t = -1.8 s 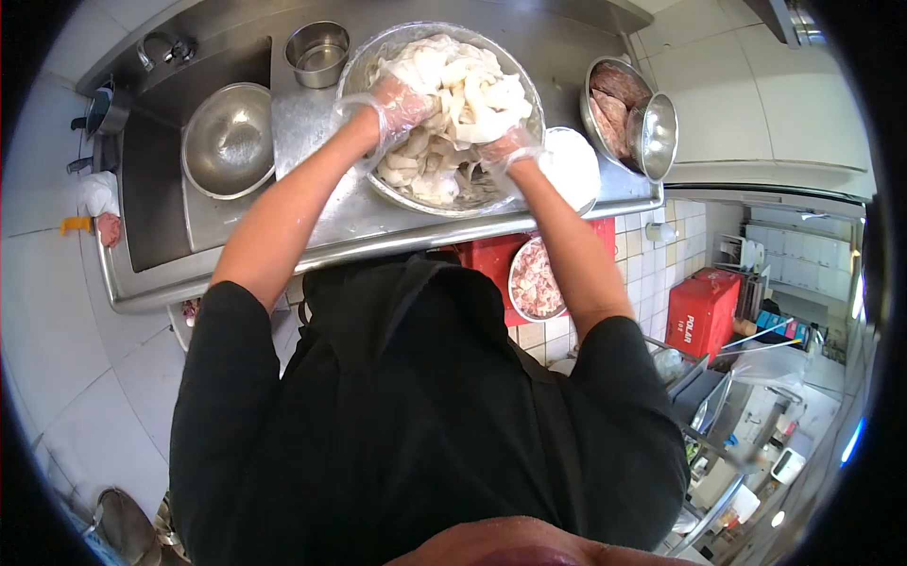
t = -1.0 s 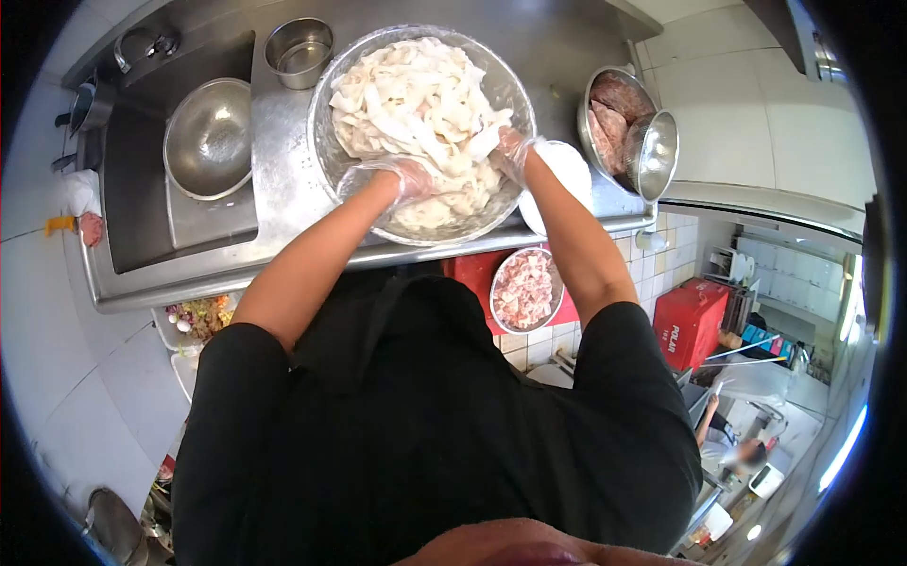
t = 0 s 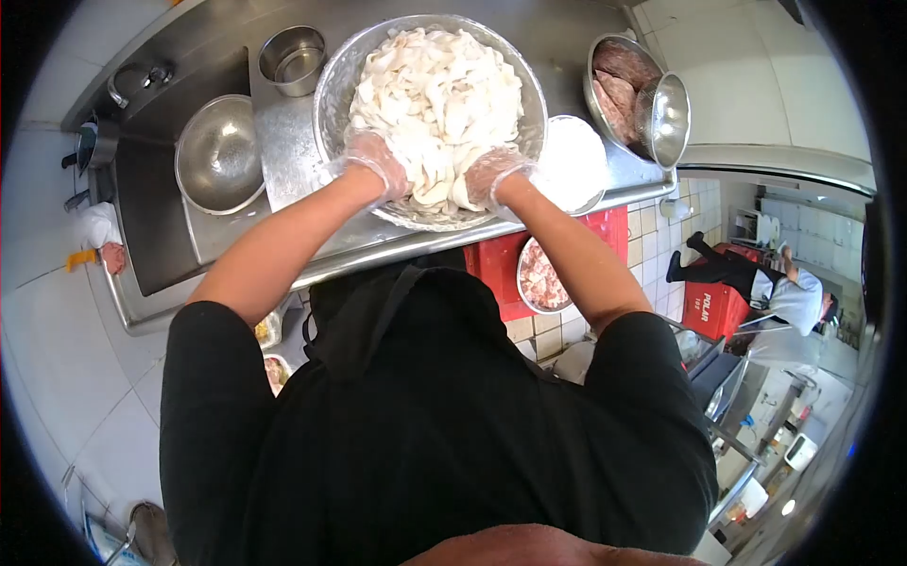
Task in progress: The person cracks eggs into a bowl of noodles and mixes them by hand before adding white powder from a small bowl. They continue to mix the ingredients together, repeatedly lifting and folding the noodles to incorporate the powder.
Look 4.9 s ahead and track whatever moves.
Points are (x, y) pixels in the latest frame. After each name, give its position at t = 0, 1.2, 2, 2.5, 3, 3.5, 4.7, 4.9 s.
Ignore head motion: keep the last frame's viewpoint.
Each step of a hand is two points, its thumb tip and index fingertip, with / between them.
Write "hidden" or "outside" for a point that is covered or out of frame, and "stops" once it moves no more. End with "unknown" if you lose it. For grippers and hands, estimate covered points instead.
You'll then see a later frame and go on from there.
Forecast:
pile of white noodle-like strips: (437, 113) (430, 107) (433, 118) (428, 114) (418, 116) (436, 114) (436, 104) (436, 112)
left hand: (401, 175)/(392, 159) (386, 160)/(384, 135) (415, 139)/(428, 126) (373, 132)/(368, 110) (415, 146)/(415, 156) (396, 108)/(400, 106) (427, 112)/(432, 90) (413, 91)/(413, 75)
right hand: (477, 189)/(480, 185) (498, 120)/(497, 101) (464, 126)/(453, 120) (511, 143)/(505, 133) (435, 161)/(435, 156) (480, 101)/(482, 79) unknown

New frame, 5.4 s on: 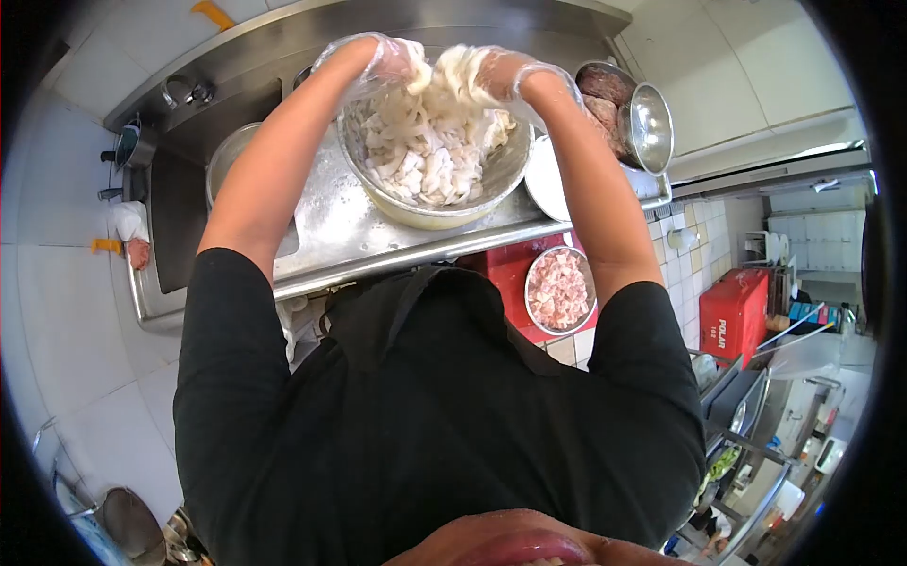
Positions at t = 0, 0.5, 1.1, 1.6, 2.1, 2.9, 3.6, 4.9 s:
left hand: (406, 85)/(402, 84) (409, 88)/(407, 89) (448, 38)/(442, 78) (429, 39)/(431, 54) (394, 51)/(396, 49) (431, 101)/(430, 93) (384, 103)/(375, 99) (347, 101)/(347, 102)
right hand: (470, 87)/(465, 78) (447, 88)/(434, 48) (472, 81)/(463, 58) (482, 100)/(471, 79) (499, 38)/(487, 26) (490, 42)/(459, 56) (507, 77)/(498, 72) (382, 139)/(380, 134)

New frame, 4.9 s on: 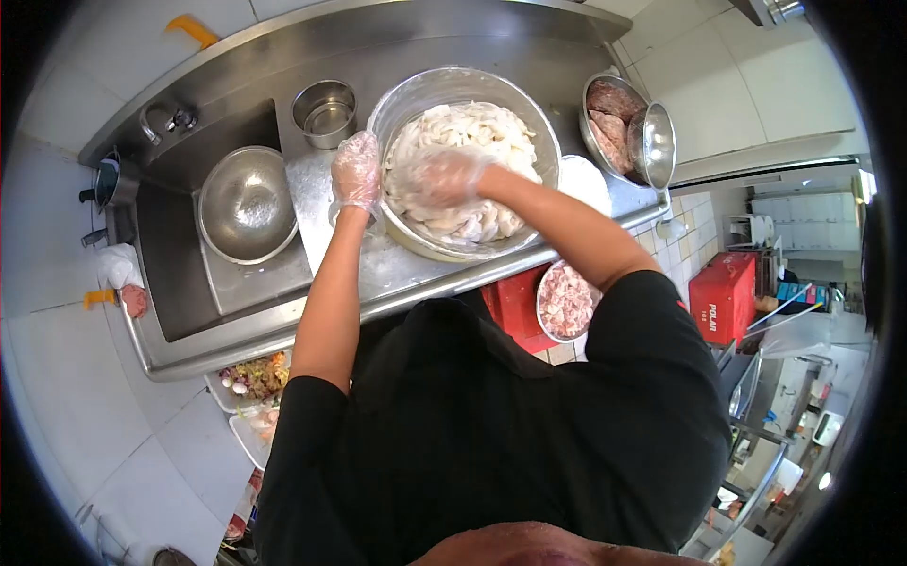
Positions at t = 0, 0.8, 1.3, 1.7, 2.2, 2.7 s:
pile of white noodle-like strips: (462, 167) (459, 172) (454, 168) (464, 161) (487, 172) (487, 172)
left hand: (370, 138)/(368, 138) (393, 117)/(375, 118) (387, 132)/(374, 134) (384, 155)/(378, 163) (460, 176)/(444, 146) (512, 167)/(501, 151)
right hand: (419, 186)/(412, 178) (521, 183)/(518, 155) (497, 154)/(478, 159) (457, 139)/(461, 122) (587, 76)/(529, 64) (524, 119)/(506, 112)

